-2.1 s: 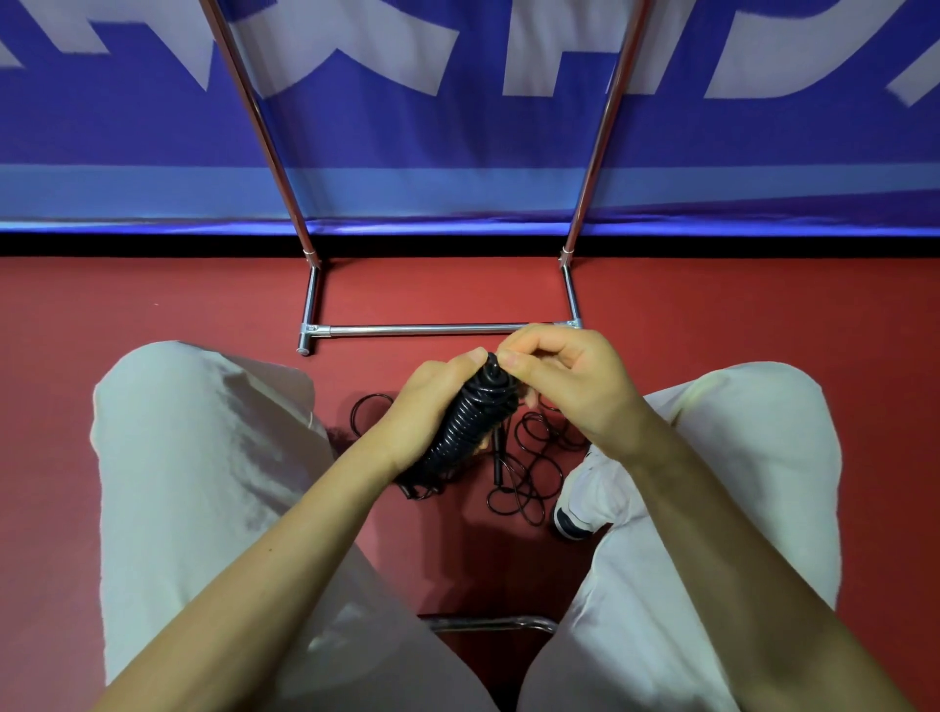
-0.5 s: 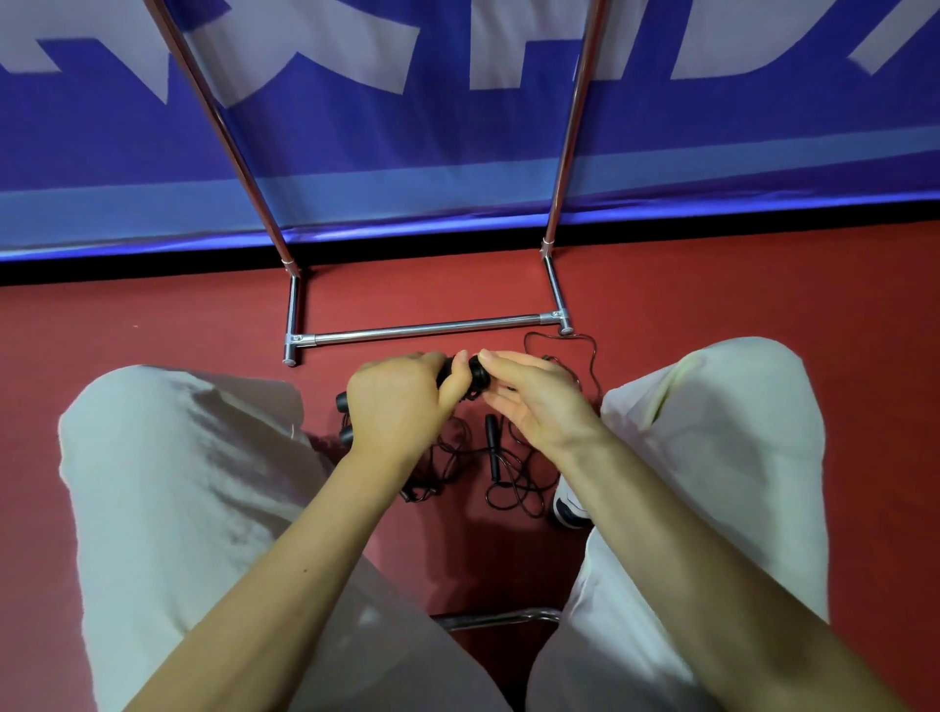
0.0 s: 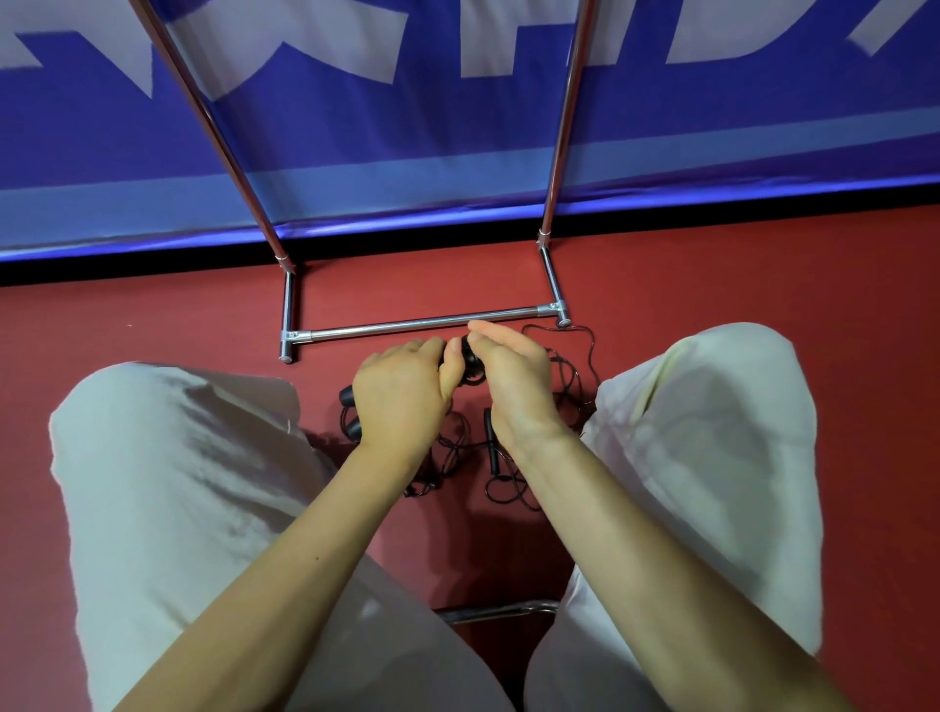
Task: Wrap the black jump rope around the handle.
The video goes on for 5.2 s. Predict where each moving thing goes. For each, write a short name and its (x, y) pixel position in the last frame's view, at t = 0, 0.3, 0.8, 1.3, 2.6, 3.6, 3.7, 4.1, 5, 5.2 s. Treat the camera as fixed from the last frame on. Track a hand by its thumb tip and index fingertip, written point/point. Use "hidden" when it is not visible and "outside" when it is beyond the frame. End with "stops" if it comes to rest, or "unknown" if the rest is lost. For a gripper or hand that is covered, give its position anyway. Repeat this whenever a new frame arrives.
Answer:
black jump rope wound around its handles: (468, 363) (469, 360) (444, 355) (457, 359) (480, 366) (479, 392) (480, 397) (480, 416) (437, 320) (422, 325)
left hand: (443, 333)/(427, 373) (441, 332)/(428, 373) (409, 326)/(408, 382) (434, 321)/(431, 373) (465, 343)/(451, 379) (475, 376)/(454, 402) (483, 385)/(460, 406) (470, 358)/(454, 376) (470, 333)/(491, 349) (466, 335)/(490, 347)
right hand: (474, 341)/(465, 329) (476, 339)/(463, 337) (466, 341)/(452, 337) (473, 336)/(452, 329) (484, 344)/(483, 351) (503, 374)/(494, 385) (513, 388)/(505, 401) (507, 410)/(503, 421) (507, 364)/(496, 373) (497, 351)/(487, 365)

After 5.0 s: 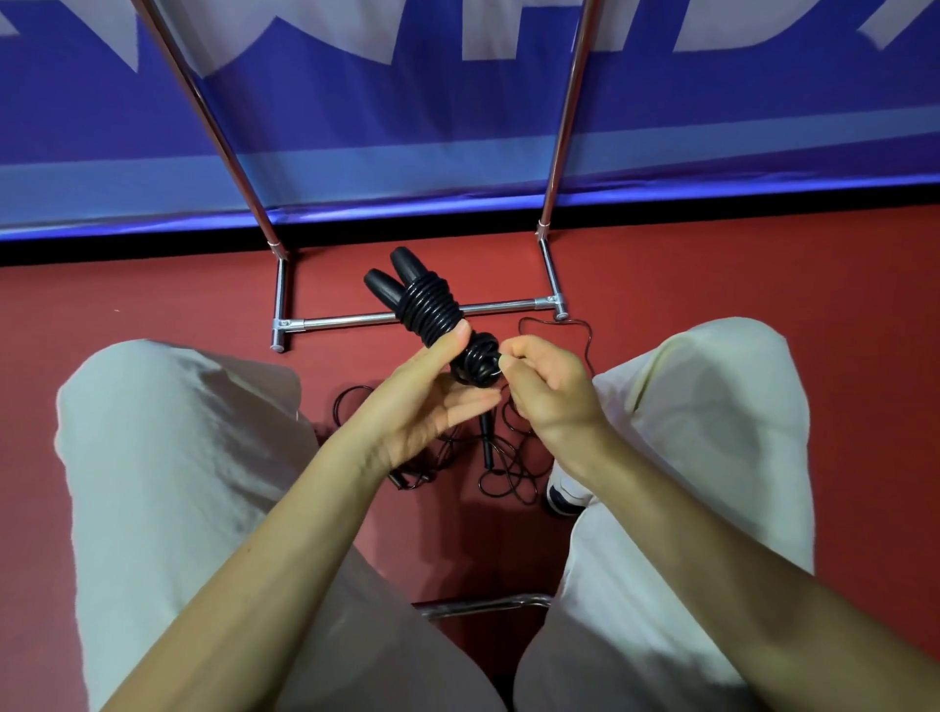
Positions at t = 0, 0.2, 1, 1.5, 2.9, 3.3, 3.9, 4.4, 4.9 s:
black jump rope wound around its handles: (433, 313) (418, 318) (413, 315) (425, 316) (386, 333) (390, 315) (388, 322) (420, 320) (412, 297)
left hand: (468, 328)/(489, 344) (463, 329)/(488, 342) (465, 306)/(486, 318) (466, 308)/(512, 338) (401, 308)/(467, 340) (412, 296)/(451, 318) (428, 302)/(450, 315) (419, 299)/(468, 318) (450, 303)/(491, 311)
right hand: (505, 360)/(494, 369) (495, 347)/(484, 361) (496, 338)/(485, 326) (498, 349)/(494, 342) (462, 350)/(452, 354) (475, 343)/(461, 335) (468, 355)/(464, 341) (473, 367)/(478, 378) (500, 333)/(482, 329)

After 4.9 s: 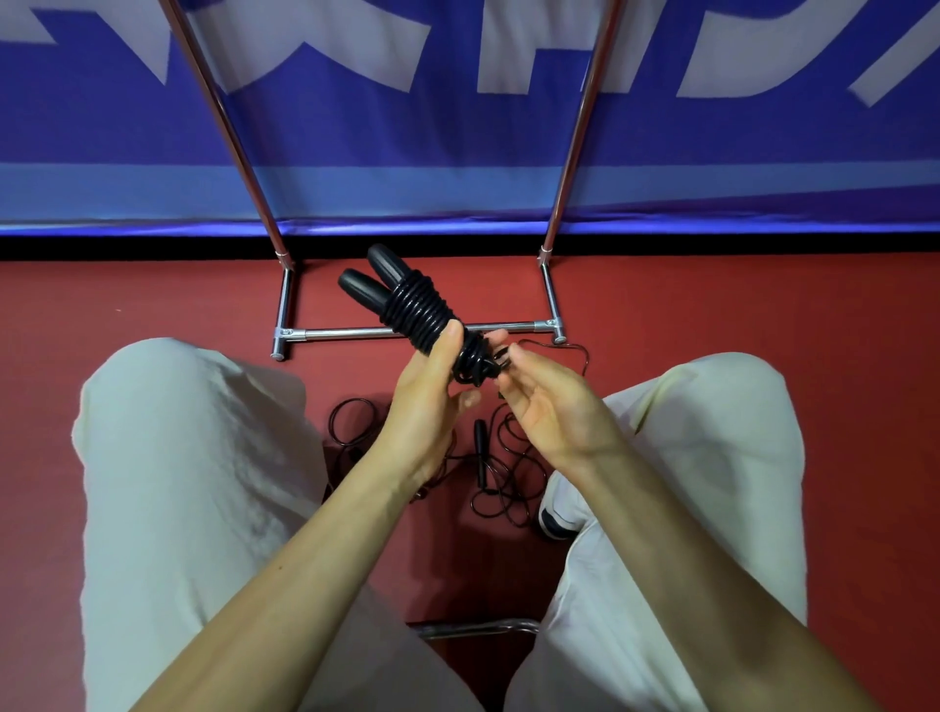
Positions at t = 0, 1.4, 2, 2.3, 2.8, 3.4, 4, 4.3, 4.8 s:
black jump rope wound around its handles: (423, 314) (412, 336) (409, 314) (418, 319) (428, 312) (443, 307) (433, 308) (464, 310) (435, 307)
left hand: (460, 322)/(497, 332) (432, 320)/(489, 329) (442, 319)/(449, 321) (441, 320)/(469, 331) (449, 317)/(471, 330) (466, 309)/(480, 338) (460, 314)/(467, 346) (487, 310)/(506, 348) (486, 313)/(512, 331)
right hand: (506, 354)/(488, 349) (488, 341)/(481, 328) (488, 358)/(482, 355) (492, 364)/(482, 371) (493, 378)/(492, 376) (500, 376)/(500, 374) (498, 383)/(502, 386) (511, 370)/(507, 376) (517, 354)/(509, 351)

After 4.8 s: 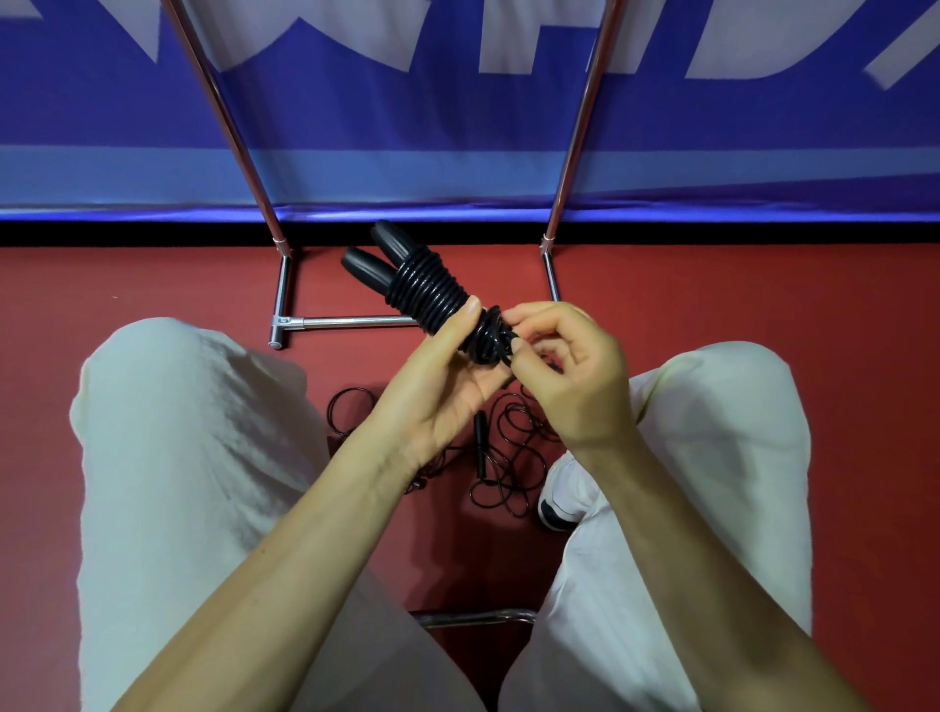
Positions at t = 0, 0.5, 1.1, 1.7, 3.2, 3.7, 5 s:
black jump rope wound around its handles: (432, 292) (420, 302) (441, 299) (409, 319) (396, 319) (417, 318) (423, 36)
left hand: (484, 299)/(511, 318) (472, 310)/(482, 313) (469, 298)/(496, 322) (440, 310)/(474, 321) (409, 305)/(463, 320) (484, 312)/(488, 322) outside
right hand: (516, 341)/(508, 338) (500, 346)/(489, 328) (512, 356)/(513, 318) (498, 341)/(486, 334) (471, 339)/(473, 327) (513, 332)/(505, 337) outside

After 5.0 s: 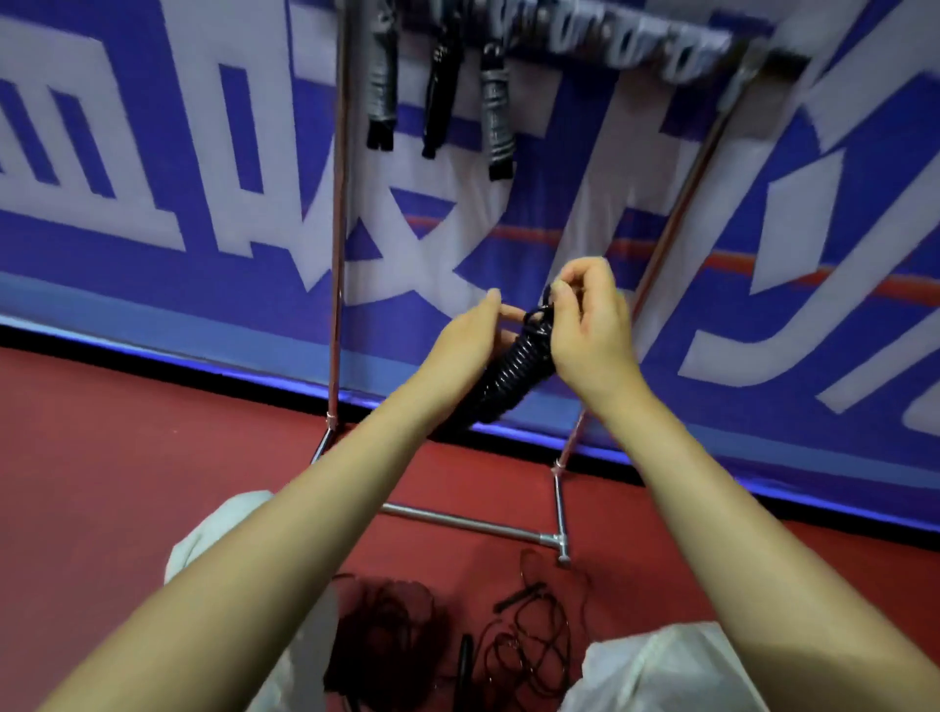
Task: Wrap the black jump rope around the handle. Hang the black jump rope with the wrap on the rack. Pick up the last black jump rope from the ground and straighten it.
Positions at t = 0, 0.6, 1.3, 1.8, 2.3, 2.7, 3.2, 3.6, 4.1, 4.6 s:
black jump rope wound around its handles: (511, 374) (566, 142) (587, 140) (565, 152) (544, 138) stops
loose black jump rope: (389, 639) (389, 639) (389, 639) (389, 639) (389, 639) (389, 639) (389, 639) (389, 639) (377, 638) (444, 477)
left hand: (499, 293)/(533, 326) (550, 37)/(569, 40) (572, 57)/(584, 54) (551, 71)/(565, 113) (531, 81)/(564, 129) (498, 355)/(516, 397) (405, 582)/(405, 597) (366, 637)/(351, 648) (348, 679)/(338, 700) (431, 453)/(427, 466)
right hand: (560, 287)/(555, 285) outside/(597, 5) (592, 25)/(594, 27) (593, 58)/(586, 60) (616, 156)/(593, 182) (552, 402)/(539, 422) (492, 654)/(485, 674) (459, 655)/(468, 664) (460, 651)/(471, 648) (452, 498)/(445, 515)

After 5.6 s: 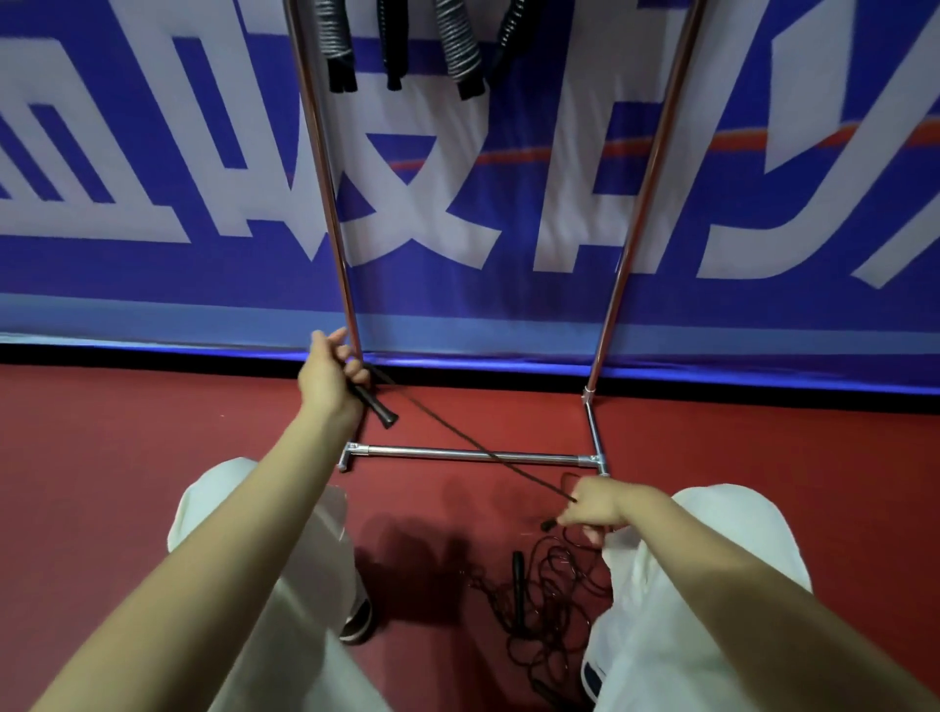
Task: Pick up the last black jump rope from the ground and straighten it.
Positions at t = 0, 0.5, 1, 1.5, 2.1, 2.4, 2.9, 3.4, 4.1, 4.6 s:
loose black jump rope: (394, 404) (463, 417) (474, 428) (419, 399) (457, 437) (371, 440) (491, 464) (383, 455) (497, 487) (401, 459)
left hand: (321, 336)/(346, 336) (415, 408)/(434, 382) (473, 414)/(454, 427) (366, 413)/(364, 436) (432, 401)/(416, 414) (321, 399)/(314, 408) (484, 441)/(504, 454) (336, 392)/(332, 403) (507, 450)/(517, 481) (350, 408)/(344, 422)
right hand: (562, 519)/(589, 533) (575, 431)/(571, 449) (532, 458)/(570, 475) (619, 453)/(628, 467) (508, 488)/(540, 506) (619, 535)/(643, 554) (522, 441)/(516, 457) (590, 527)/(623, 549) (525, 441)/(520, 448) (619, 533)/(648, 554)

